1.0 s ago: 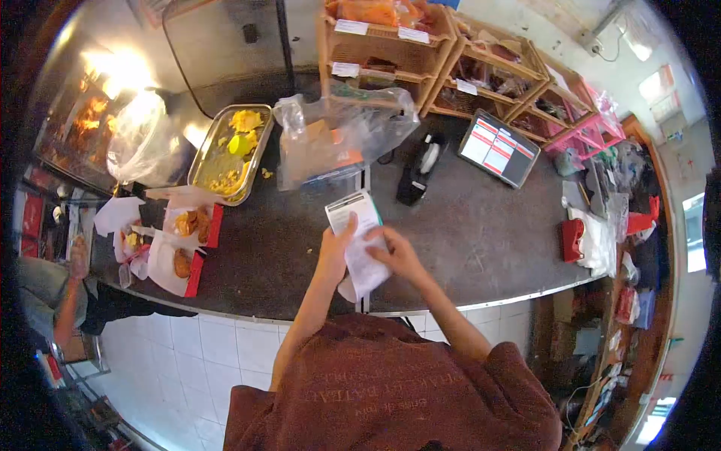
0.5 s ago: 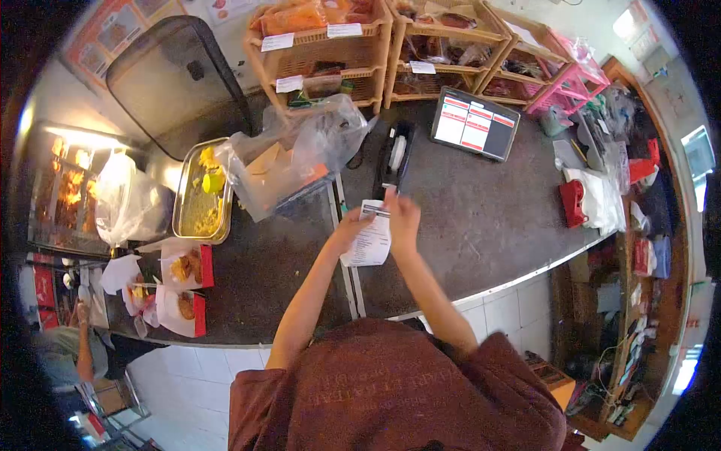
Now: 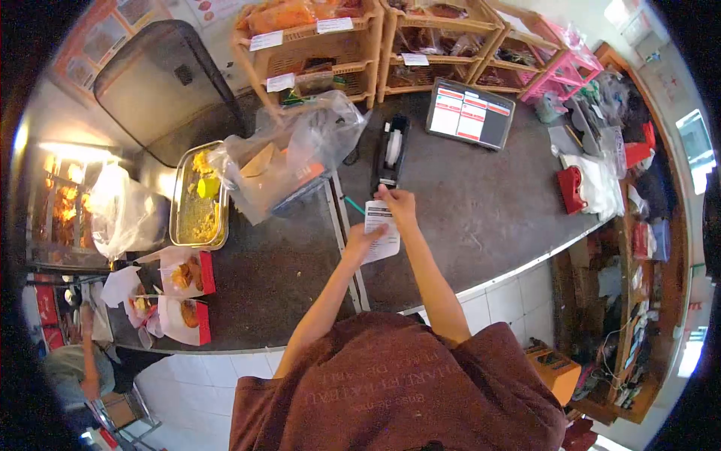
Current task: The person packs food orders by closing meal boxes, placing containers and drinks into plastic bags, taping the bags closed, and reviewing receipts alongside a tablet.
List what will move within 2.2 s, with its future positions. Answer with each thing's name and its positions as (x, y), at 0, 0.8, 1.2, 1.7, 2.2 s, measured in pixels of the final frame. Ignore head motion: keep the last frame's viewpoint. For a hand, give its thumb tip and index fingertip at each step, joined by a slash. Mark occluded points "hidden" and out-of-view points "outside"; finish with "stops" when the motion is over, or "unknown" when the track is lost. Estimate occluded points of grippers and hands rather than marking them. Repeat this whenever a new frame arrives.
white receipt with bold black header: (381, 231) (302, 217) (308, 211) (265, 227) (265, 227)
clear plastic bag with food containers: (286, 158) (278, 149) (280, 156) (246, 182) (246, 182)
left hand: (385, 227)/(385, 231) (281, 183)/(277, 175) (280, 196)/(271, 180) (167, 272)/(160, 266) (111, 295)/(107, 279)
right hand: (380, 186)/(380, 197) (284, 170)/(288, 169) (313, 195)/(324, 178) (237, 296)/(243, 289) (140, 305)/(142, 293)

